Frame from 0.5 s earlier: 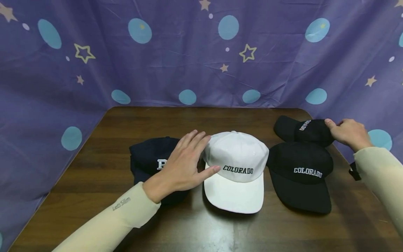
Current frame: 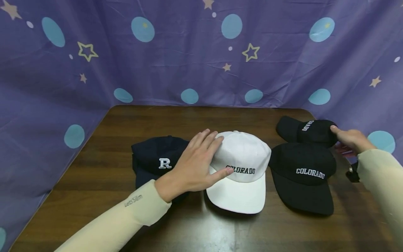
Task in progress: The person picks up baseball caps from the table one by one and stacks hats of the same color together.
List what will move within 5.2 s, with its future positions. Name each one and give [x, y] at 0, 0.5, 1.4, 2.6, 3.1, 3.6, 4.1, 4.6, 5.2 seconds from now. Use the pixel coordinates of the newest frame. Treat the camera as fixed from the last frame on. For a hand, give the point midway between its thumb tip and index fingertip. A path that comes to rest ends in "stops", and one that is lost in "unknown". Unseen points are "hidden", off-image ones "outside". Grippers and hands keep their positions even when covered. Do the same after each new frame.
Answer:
black Colorado baseball cap: [308, 130] [307, 129] [318, 118] [320, 137] [324, 167] [308, 171] [308, 174] [308, 176] [305, 177]
left hand: [223, 153] [238, 154] [259, 146] [264, 144] unknown

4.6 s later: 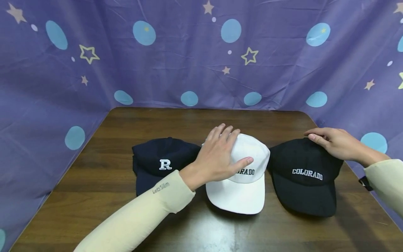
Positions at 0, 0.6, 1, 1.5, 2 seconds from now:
left hand: [240, 144] [227, 140] [218, 141] [212, 141] unknown
right hand: [301, 135] [299, 151] [292, 155] [289, 159] unknown

